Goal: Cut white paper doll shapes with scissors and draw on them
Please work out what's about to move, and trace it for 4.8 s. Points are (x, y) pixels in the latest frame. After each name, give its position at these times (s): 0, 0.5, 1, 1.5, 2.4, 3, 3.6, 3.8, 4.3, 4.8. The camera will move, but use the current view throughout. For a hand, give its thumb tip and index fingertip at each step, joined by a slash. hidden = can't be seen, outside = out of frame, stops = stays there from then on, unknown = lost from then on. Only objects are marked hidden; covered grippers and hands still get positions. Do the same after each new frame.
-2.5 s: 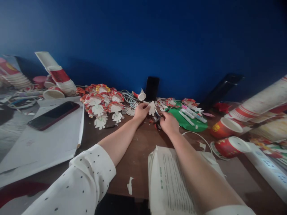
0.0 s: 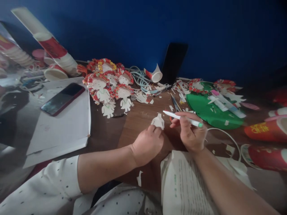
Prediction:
white marker with green end: (183, 119) (184, 125) (175, 124) (174, 123) (178, 115) (180, 110) (175, 116) stops
left hand: (160, 139)/(160, 138) (157, 136)/(159, 132) (158, 134)/(161, 130) (160, 136)/(160, 130) (160, 135)/(159, 133) (159, 136)/(159, 135) (160, 136)/(160, 131) stops
right hand: (181, 117)/(176, 114) (172, 122)/(172, 117) (165, 121)/(164, 117) (162, 119)/(163, 118) (165, 114)/(166, 115) (174, 109)/(173, 113) (163, 117)/(164, 117) stops

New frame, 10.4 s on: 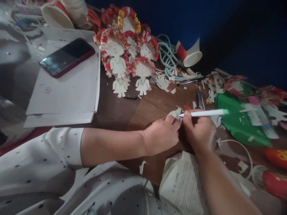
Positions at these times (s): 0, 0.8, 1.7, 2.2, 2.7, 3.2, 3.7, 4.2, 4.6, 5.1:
white paper doll body cutout: (176, 114) (176, 114) (176, 115) (176, 115) (177, 115) (176, 115) (178, 117) (178, 120) (186, 112) (185, 111)
white marker with green end: (205, 113) (206, 113) (207, 113) (214, 116) (201, 123) (191, 124) (188, 125) (190, 123) (198, 125) (196, 124)
left hand: (174, 133)/(171, 130) (174, 133)/(171, 130) (173, 133)/(170, 130) (173, 133)/(170, 131) (173, 132)/(169, 129) (173, 132)/(172, 127) (173, 126)/(171, 123) (173, 115)/(169, 115) (181, 109)/(174, 108) (186, 110)/(177, 113)
right hand: (185, 112)/(186, 114) (186, 112)/(187, 113) (186, 111)/(187, 112) (192, 111)/(192, 111) (193, 116)/(193, 111) (184, 118)/(191, 110) (184, 118)/(189, 110) (187, 116)/(191, 109) (191, 115)/(198, 109) (190, 115)/(197, 107)

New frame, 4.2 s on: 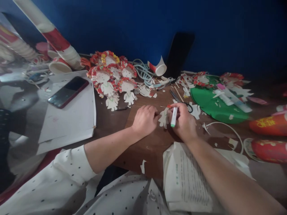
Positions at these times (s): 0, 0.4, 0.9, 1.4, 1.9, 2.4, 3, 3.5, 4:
white paper doll body cutout: (164, 118) (166, 109) (165, 108) (164, 108) (164, 107) (165, 109) (165, 111) stops
white marker with green end: (174, 117) (178, 116) (176, 116) (185, 114) (188, 117) (185, 117) (184, 115) stops
left hand: (159, 115)/(156, 115) (161, 108)/(157, 109) (165, 107)/(160, 112) (163, 106)/(161, 110) (162, 105)/(161, 109) (162, 106)/(163, 111) (163, 107)/(163, 112) (163, 107)/(164, 111) (163, 107)/(164, 109)
right hand: (169, 112)/(171, 106) (170, 110)/(174, 104) (168, 110)/(173, 103) (176, 106)/(179, 101) (175, 110)/(173, 103) (172, 110)/(170, 105) stops

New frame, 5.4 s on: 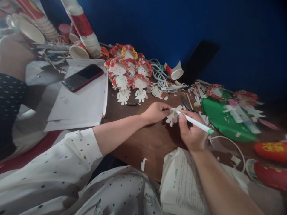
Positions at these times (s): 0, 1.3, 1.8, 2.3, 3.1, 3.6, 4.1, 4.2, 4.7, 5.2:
white paper doll body cutout: (174, 115) (173, 116) (173, 116) (173, 115) (174, 108) (175, 109) (174, 109) (174, 109) (175, 110) (175, 111)
white marker with green end: (196, 122) (195, 124) (196, 124) (197, 124) (196, 121) (187, 121) (200, 128) (200, 128) (197, 125) (198, 124)
left hand: (173, 111)/(172, 115) (173, 110)/(171, 116) (173, 110)/(171, 115) (173, 110)/(171, 115) (170, 106)/(170, 109) (172, 107)/(171, 111) (173, 107)/(170, 109) (173, 107)/(170, 110) (173, 108)/(171, 112) (174, 109)/(171, 112)
right hand: (181, 115)/(179, 112) (179, 116)/(178, 113) (179, 117)/(179, 114) (180, 117)/(179, 114) (189, 113)/(194, 103) (179, 114)/(186, 104) (187, 115)/(186, 109) (186, 115)/(184, 111) (183, 115)/(184, 112) (184, 114)/(185, 112)

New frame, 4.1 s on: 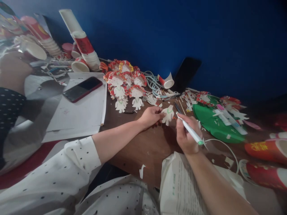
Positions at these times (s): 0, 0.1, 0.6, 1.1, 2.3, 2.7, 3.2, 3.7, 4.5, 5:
white marker with green end: (191, 131) (191, 131) (189, 129) (189, 128) (189, 128) (189, 128) (190, 130) (186, 130) (184, 128) (187, 132)
right hand: (179, 120)/(178, 114) (178, 120)/(176, 116) (176, 120)/(176, 117) (176, 120)/(177, 117) (175, 121)/(177, 118) (175, 121)/(176, 118) (175, 121)/(177, 119) (173, 122)/(174, 119) stops

